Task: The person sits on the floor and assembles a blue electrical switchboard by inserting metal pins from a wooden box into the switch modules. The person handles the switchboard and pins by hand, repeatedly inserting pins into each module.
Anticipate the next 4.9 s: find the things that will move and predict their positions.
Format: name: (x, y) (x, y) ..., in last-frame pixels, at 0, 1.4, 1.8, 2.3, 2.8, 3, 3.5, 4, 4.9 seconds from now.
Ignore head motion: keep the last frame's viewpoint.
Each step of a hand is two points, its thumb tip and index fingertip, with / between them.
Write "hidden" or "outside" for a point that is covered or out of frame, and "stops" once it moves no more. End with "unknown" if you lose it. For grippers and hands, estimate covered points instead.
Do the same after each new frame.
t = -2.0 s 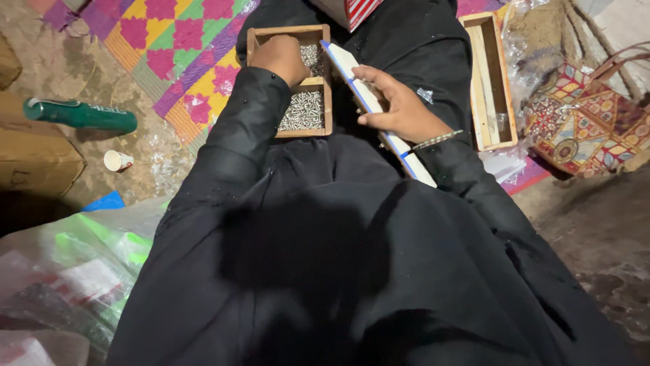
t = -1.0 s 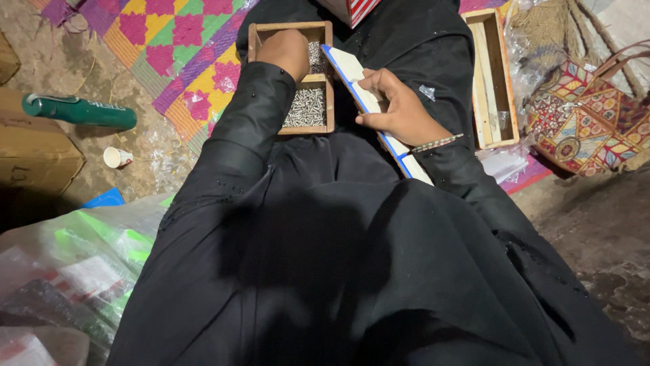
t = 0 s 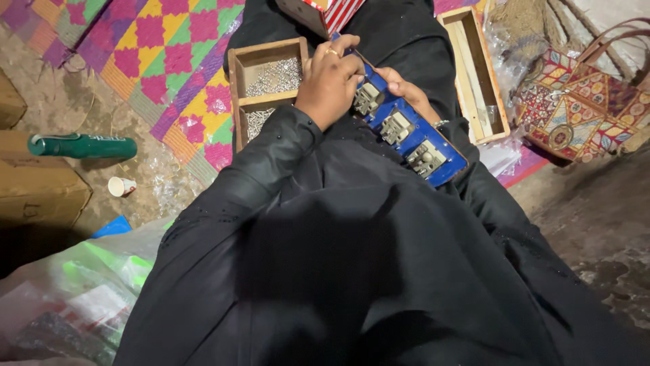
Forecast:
blue and white switchboard: (391, 114) (391, 114) (391, 114) (390, 116) (389, 116) (388, 115) (376, 107) (353, 90) (329, 104)
left hand: (360, 79)/(359, 72) (356, 85)/(361, 79) (351, 86)/(362, 80) (351, 89)/(363, 85) (352, 92)/(364, 84) (351, 91)/(365, 83) (343, 73)/(331, 48) (325, 88)/(340, 53) (284, 111)/(302, 47)
right hand: (390, 82)/(369, 72) (390, 84)/(369, 76) (390, 84)/(368, 76) (389, 87)/(369, 78) (388, 86)/(369, 77) (389, 85)/(369, 77) (367, 112)/(365, 79) (350, 130)/(342, 83) (344, 168)/(344, 72)

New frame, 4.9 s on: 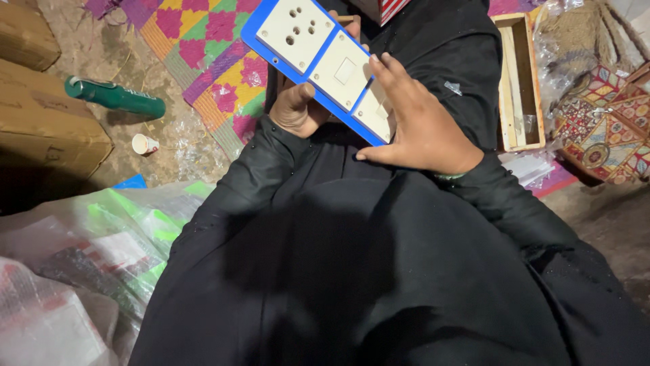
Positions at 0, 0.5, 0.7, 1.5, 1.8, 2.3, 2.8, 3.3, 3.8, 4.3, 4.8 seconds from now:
blue and white switchboard: (357, 89) (391, 47) (445, 29) (459, 43) (465, 43) (460, 43) (432, 43) (425, 54) (426, 46) (421, 47) (412, 54)
left hand: (312, 91)/(338, 29) (334, 65)/(342, 32) (333, 60)/(327, 42) (385, 83)/(383, 85) (382, 89)/(381, 92) (379, 81)/(380, 78) (405, 63)/(401, 56) (400, 69)/(405, 62) (397, 86)/(409, 55) (393, 65)/(389, 60) (390, 69)/(385, 67)
right hand: (362, 156)/(377, 58) (387, 110)/(431, 24) (421, 85)/(477, 8) (438, 98)/(494, 26) (440, 100)/(484, 27) (440, 102)/(477, 30) (423, 102)/(443, 34) (418, 108)/(433, 41) (416, 102)/(444, 34) (398, 103)/(436, 45) (389, 106)/(403, 57)

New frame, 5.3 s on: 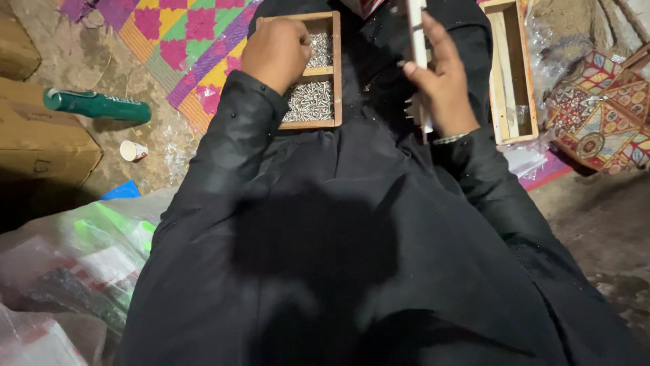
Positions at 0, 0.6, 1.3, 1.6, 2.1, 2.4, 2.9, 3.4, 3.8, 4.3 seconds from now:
blue and white switchboard: (416, 56) (408, 46) stops
left hand: (312, 47)/(305, 42) (308, 47)/(311, 43) (402, 32)/(403, 23) (403, 31)/(403, 24) (403, 28)/(401, 23) (404, 35)/(403, 26) (404, 36)/(404, 28) (395, 42)/(405, 34) (390, 47)/(405, 37) (385, 47)/(402, 31)
right hand: (407, 71)/(419, 16) (420, 59)/(415, 22) (431, 60)/(417, 22) (430, 61)/(415, 25) stops

